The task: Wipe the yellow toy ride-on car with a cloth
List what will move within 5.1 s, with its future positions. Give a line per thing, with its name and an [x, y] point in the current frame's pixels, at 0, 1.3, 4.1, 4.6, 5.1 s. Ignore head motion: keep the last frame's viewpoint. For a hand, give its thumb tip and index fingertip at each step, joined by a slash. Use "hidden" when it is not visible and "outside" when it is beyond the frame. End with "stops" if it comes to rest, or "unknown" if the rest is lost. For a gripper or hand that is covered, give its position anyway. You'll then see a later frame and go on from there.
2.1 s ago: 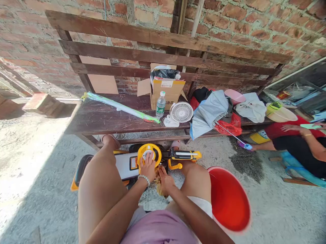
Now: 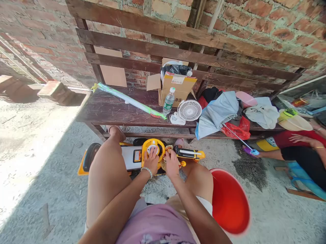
beige and brown cloth: [165, 161] [164, 169] [156, 176] [185, 144] hidden
left hand: [155, 165]/[159, 160] [149, 160]/[147, 149] unknown
right hand: [168, 162]/[165, 154] [166, 160]/[164, 156] [157, 166]/[155, 163] [189, 147]/[186, 140] unknown

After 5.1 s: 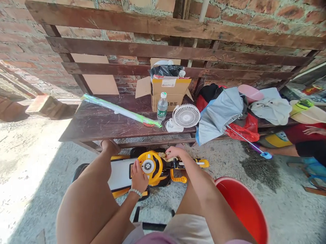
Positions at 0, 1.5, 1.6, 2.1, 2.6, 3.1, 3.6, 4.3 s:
beige and brown cloth: hidden [201, 170] [198, 170] [184, 169] [180, 177] [183, 172] [179, 170] [186, 172]

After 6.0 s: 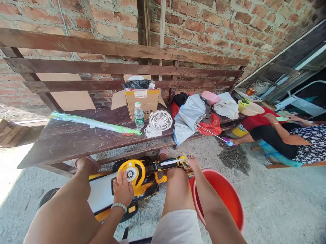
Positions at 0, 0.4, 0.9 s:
beige and brown cloth: [186, 161] [190, 157] [135, 160]

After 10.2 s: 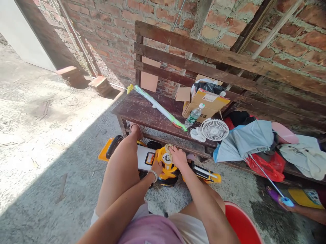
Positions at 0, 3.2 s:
beige and brown cloth: [170, 151] [175, 170]
right hand: [175, 154]/[169, 147] [174, 167]/[173, 164]

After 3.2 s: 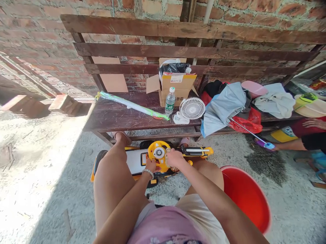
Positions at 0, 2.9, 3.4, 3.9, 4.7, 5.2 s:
beige and brown cloth: [170, 161] [171, 175] [165, 157] [171, 177] [185, 164] [194, 156]
left hand: [156, 155]/[154, 157] [154, 156]/[154, 157] [154, 158]/[153, 157] [153, 157]/[147, 151] [158, 158]/[153, 149] [163, 160]/[162, 150]
right hand: [168, 159]/[167, 156] [164, 170]/[161, 167] [159, 151]/[161, 151] [166, 170]/[164, 164] unknown

